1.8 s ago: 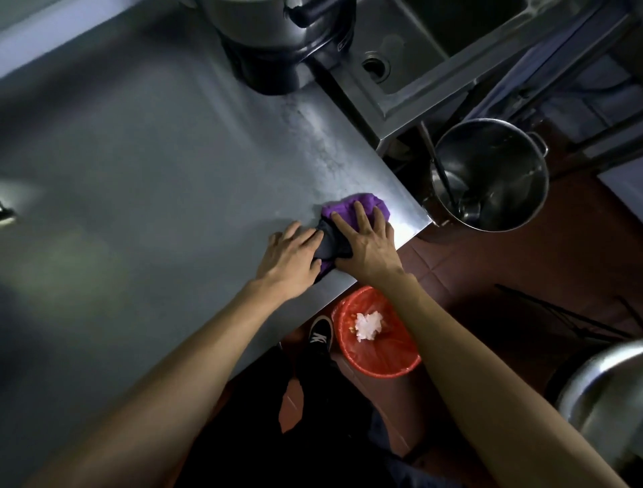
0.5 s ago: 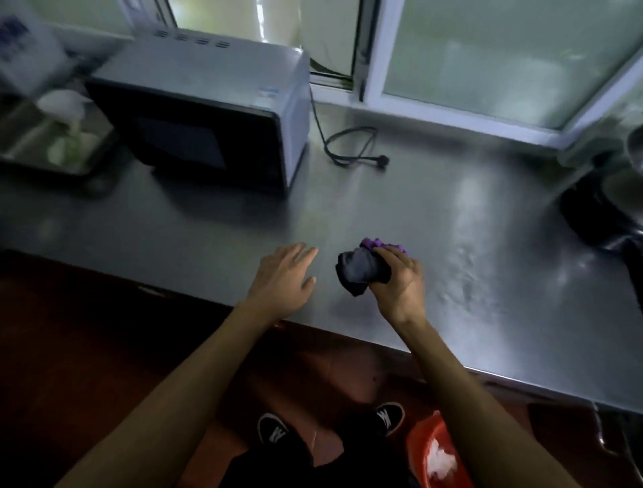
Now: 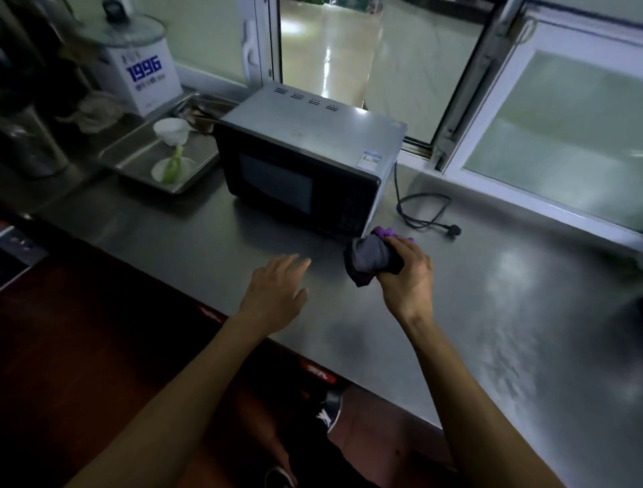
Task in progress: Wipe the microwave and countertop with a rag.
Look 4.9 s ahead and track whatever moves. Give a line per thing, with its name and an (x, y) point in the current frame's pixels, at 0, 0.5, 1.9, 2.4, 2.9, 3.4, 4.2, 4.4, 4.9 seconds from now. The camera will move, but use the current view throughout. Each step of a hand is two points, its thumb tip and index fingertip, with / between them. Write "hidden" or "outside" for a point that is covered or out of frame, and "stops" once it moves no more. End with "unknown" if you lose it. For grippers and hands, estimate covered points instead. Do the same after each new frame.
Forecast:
purple and dark gray rag: (375, 256) (366, 164) (276, 116) (268, 112) (320, 132) (365, 148) (276, 116) (259, 114) (276, 143)
left hand: (306, 289)/(304, 256) (299, 204)/(297, 186) (217, 120)/(222, 121) (220, 117)/(229, 119) (269, 138)/(276, 132) (304, 148)/(307, 145) (221, 124)/(226, 123) (209, 123)/(216, 120) (230, 133)/(243, 126)
right hand: (381, 273)/(382, 239) (372, 187)/(372, 152) (253, 117)/(273, 106) (245, 116)/(261, 103) (298, 132)/(317, 120) (344, 150)/(362, 138) (252, 114)/(270, 102) (234, 117)/(253, 104) (255, 155)/(278, 135)

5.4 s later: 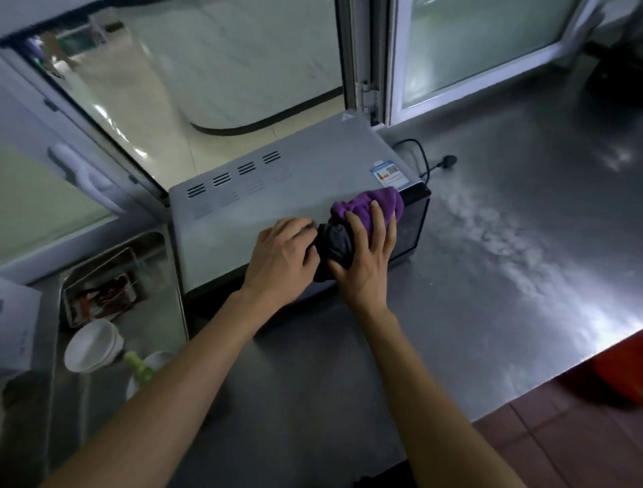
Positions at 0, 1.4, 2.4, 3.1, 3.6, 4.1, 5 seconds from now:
purple and dark gray rag: (359, 221) (275, 280) (313, 271) (405, 229) (347, 267) (263, 324) (366, 265)
left hand: (310, 247)/(311, 233) (202, 289)/(223, 271) (270, 271)/(281, 250) (357, 242)/(363, 222) (299, 278)/(311, 256) (239, 322)/(253, 298) (310, 304)/(320, 281)
right hand: (326, 252)/(352, 213) (247, 290)/(291, 265) (289, 276)/(328, 264) (399, 225)/(428, 223) (335, 266)/(365, 264) (235, 325)/(274, 314) (358, 263)/(385, 259)

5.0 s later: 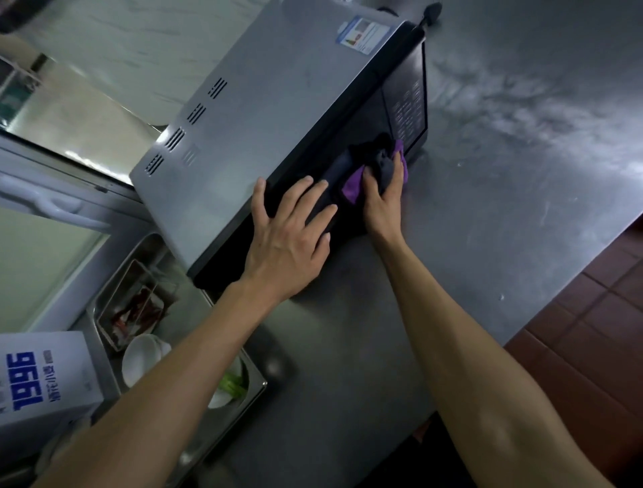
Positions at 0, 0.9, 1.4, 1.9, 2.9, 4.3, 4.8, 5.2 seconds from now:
purple and dark gray rag: (376, 169) (379, 217) (351, 298) (354, 287) (307, 298) (417, 177) (435, 177) (410, 227)
left hand: (326, 232)/(328, 203) (336, 270)/(337, 250) (324, 355)/(322, 335) (365, 336)/(357, 308) (316, 334)/(298, 313) (418, 222)/(397, 184) (442, 223)/(425, 183) (424, 275)/(401, 236)
right hand: (365, 170)/(396, 155) (375, 221)/(386, 185) (343, 306)/(348, 287) (387, 305)/(367, 281) (323, 315)/(303, 292) (432, 182)/(411, 166) (457, 186)/(434, 169) (433, 237)/(408, 222)

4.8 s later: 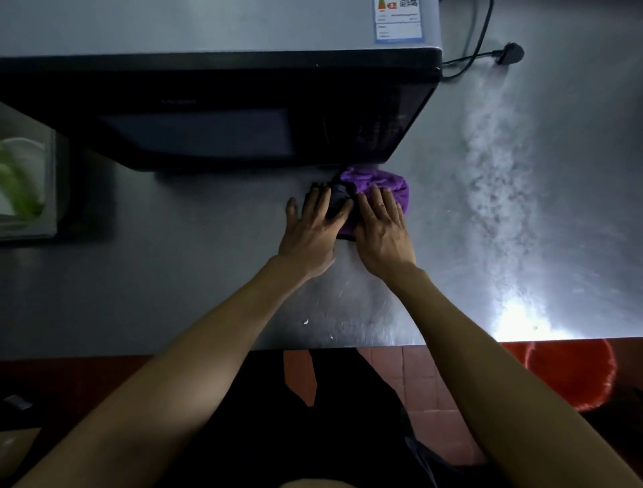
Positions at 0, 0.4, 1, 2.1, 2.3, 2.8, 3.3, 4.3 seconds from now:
purple and dark gray rag: (358, 200) (301, 219) (167, 210) (251, 193) (284, 191) (363, 185) (360, 222) (337, 325)
left hand: (327, 239)/(346, 198) (276, 262)/(287, 220) (153, 260)/(151, 219) (232, 227)/(236, 184) (261, 226)/(270, 183) (339, 225)/(348, 179) (337, 251)/(344, 217) (310, 359)/(319, 337)
right hand: (362, 224)/(365, 193) (308, 243)/(305, 214) (174, 231)/(173, 197) (259, 206)/(258, 175) (293, 204)/(291, 174) (374, 202)/(371, 172) (363, 240)/(359, 210) (340, 366)/(339, 333)

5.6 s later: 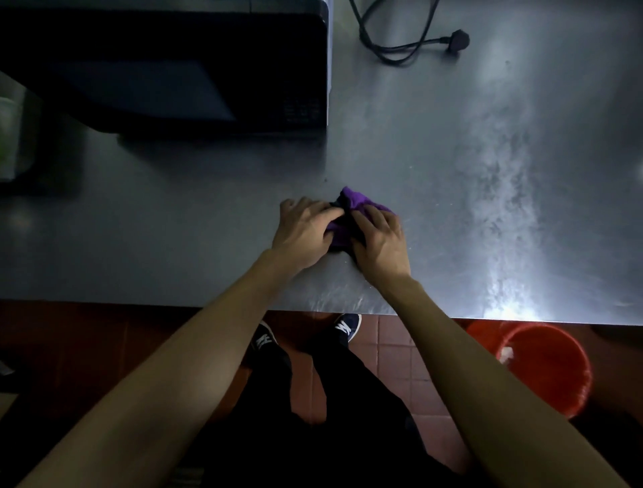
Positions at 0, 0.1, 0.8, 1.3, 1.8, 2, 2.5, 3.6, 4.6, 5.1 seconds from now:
purple and dark gray rag: (351, 217) (351, 233) (294, 282) (223, 266) (252, 227) (257, 244) (335, 273) (523, 258) outside outside
left hand: (329, 231)/(339, 211) (328, 250)/(339, 230) (255, 311)/(267, 292) (183, 289)/(184, 277) (208, 241)/(220, 224) (221, 258)/(229, 241) (309, 302)/(322, 278) (510, 258)/(541, 242) outside outside
right hand: (356, 240)/(356, 215) (353, 260)/(356, 233) (282, 315)/(290, 290) (211, 296)/(203, 270) (237, 251)/(241, 222) (237, 266)/(248, 240) (336, 307)/(339, 280) (558, 281)/(566, 252) outside outside

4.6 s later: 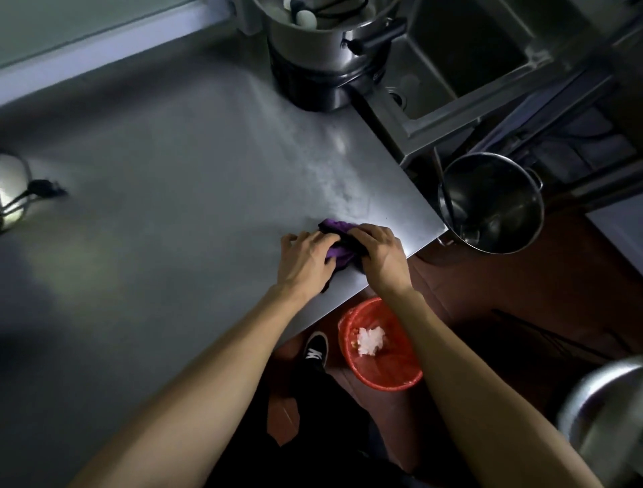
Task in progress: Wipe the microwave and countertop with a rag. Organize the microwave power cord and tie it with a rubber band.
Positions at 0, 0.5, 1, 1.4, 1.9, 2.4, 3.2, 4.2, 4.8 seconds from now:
purple and dark gray rag: (343, 244) (356, 240) (369, 236) stops
black microwave power cord: (18, 196) (18, 196) (18, 196) (18, 196) (18, 196) (18, 196) outside outside outside
left hand: (329, 258)/(334, 241) (341, 261)/(341, 243) (239, 256)/(233, 235) (83, 313)/(81, 290) outside outside outside outside outside
right hand: (366, 255)/(353, 232) (363, 257)/(363, 228) (271, 246)/(269, 227) (145, 285)/(144, 269) (53, 313)/(53, 296) (36, 238)/(34, 226) (26, 206)/(25, 209) (35, 256)/(27, 254) (5, 324)/outside

